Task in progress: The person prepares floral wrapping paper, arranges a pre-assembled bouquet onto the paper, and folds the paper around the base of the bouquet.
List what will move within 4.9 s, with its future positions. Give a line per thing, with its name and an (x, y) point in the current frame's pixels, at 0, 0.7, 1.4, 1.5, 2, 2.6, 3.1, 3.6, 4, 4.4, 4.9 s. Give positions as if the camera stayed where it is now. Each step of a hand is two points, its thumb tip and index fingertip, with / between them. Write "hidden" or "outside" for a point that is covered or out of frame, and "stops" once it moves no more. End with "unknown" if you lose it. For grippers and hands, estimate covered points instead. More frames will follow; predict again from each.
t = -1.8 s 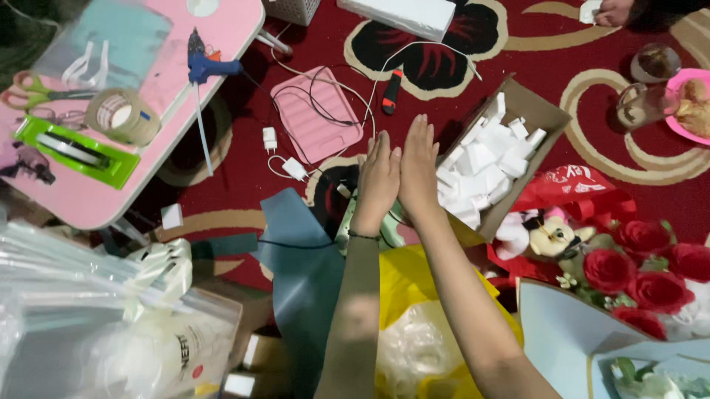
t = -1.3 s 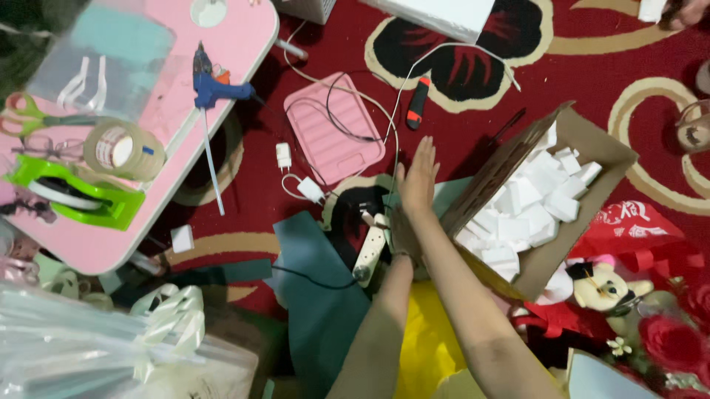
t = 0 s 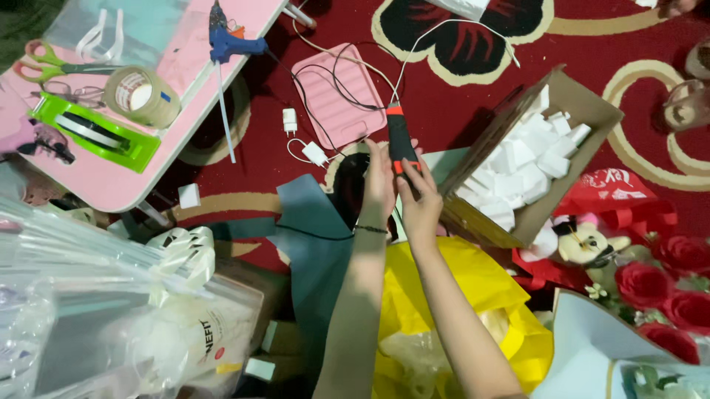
red and black utility knife: (399, 139) outside outside outside outside outside outside outside outside outside outside
white flower bouquet in blue wrap: (660, 383) (660, 383) (660, 383) (660, 383) (660, 383) (660, 383) (660, 383) (660, 383) (660, 383) outside outside
left hand: (374, 144)/(403, 144) outside outside outside outside outside outside outside outside outside outside
right hand: (403, 182)/(410, 160) outside outside outside outside outside outside outside outside outside outside

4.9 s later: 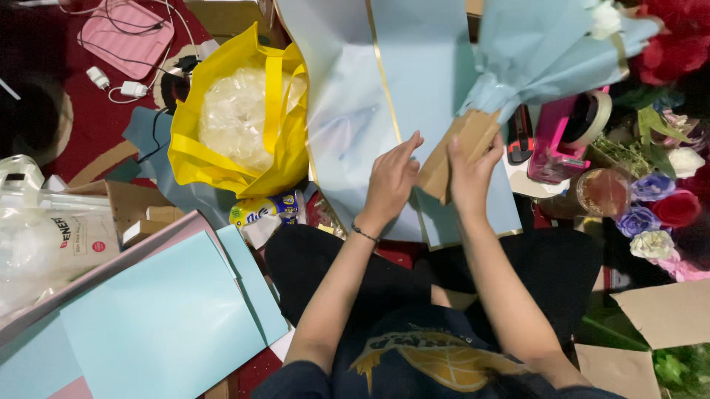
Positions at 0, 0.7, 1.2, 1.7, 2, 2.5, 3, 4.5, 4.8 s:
white flower bouquet in blue wrap: (530, 61) (508, 26) (383, 80) (366, 107) (368, 109) (365, 116) stops
left hand: (418, 160)/(416, 131) (453, 156)/(431, 122) (446, 210)/(444, 172) (412, 201)/(417, 171) (416, 200)/(415, 172) (411, 195)/(410, 168) (400, 185)/(396, 165) (405, 181)/(399, 161) (410, 175)/(406, 158)
right hand: (451, 137)/(492, 130) (460, 92)/(489, 74) (471, 137)/(460, 87) (442, 125)/(422, 90) (441, 128)/(419, 91) (438, 116)/(428, 72) (466, 127)/(444, 96) stops

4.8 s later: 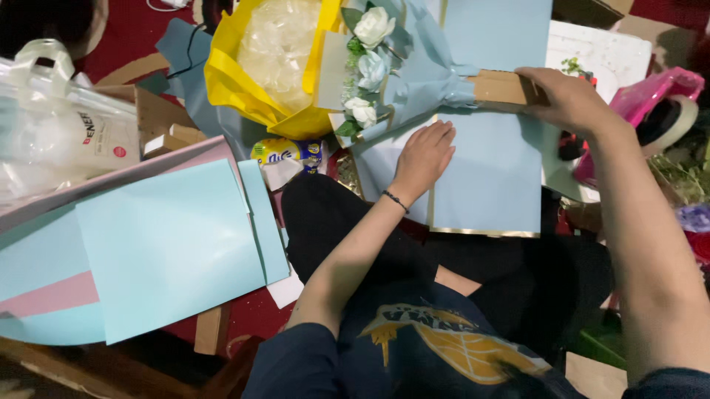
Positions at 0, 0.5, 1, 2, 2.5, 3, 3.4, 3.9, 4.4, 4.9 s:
white flower bouquet in blue wrap: (419, 78) (376, 34) (332, 18) (280, 24) stops
blue gold-edged wrapping paper: (455, 122) (455, 122) (455, 122) (455, 122) (455, 122) (455, 122) (439, 115) (444, 104) (446, 79) (446, 92)
left hand: (453, 150)/(454, 131) (434, 137)/(438, 121) (382, 106)/(351, 95) (308, 102)/(280, 87) (378, 105)/(357, 79) (458, 113)/(468, 94) (453, 112)/(464, 97) (453, 109)/(464, 90) (456, 75)/(462, 54) (456, 76)/(463, 54)
right hand: (534, 112)/(519, 72) (462, 124)/(472, 76) (443, 138)/(462, 103) (447, 143)/(457, 118) (448, 144)/(458, 118) (530, 120)/(535, 103) (535, 96)/(544, 101) (525, 82)/(529, 71) (532, 43)/(556, 11) (483, 116)/(505, 85)

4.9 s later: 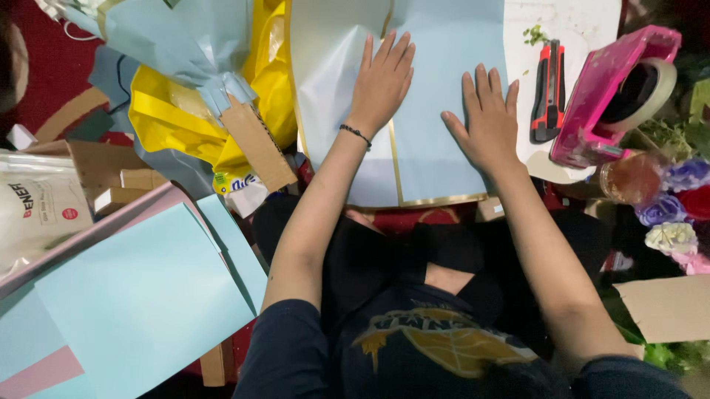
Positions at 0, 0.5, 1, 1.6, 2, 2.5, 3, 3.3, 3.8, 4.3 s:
blue gold-edged wrapping paper: (402, 94) (403, 93) (402, 94) (415, 99) (446, 97) (443, 98) (439, 101) (437, 103) (431, 103) (403, 77)
pink-handled scissors: hidden hidden hidden (314, 99) (314, 99) (345, 82) (336, 111) (330, 128) (323, 174) (185, 296)
blue-handled cutting pliers: hidden hidden hidden (338, 102) (338, 102) (358, 84) (344, 115) (339, 124) (331, 159) (188, 277)
left hand: (412, 70)/(414, 46) (414, 60)/(413, 38) (361, 99)/(351, 87) (330, 115)/(352, 96) (431, 135)/(448, 106) (363, 94)/(337, 75) (369, 111)/(324, 102) (359, 127)/(317, 120) (339, 143)/(330, 162) (214, 268)/(229, 269)
right hand: (445, 114)/(465, 76) (448, 105)/(468, 64) (444, 112)/(459, 81) (440, 103)/(441, 85) (489, 46)/(466, 66) (464, 59)/(470, 57) (467, 57)/(466, 56) (464, 58)/(446, 65) (450, 60)/(456, 50) (375, 83)/(422, 74)

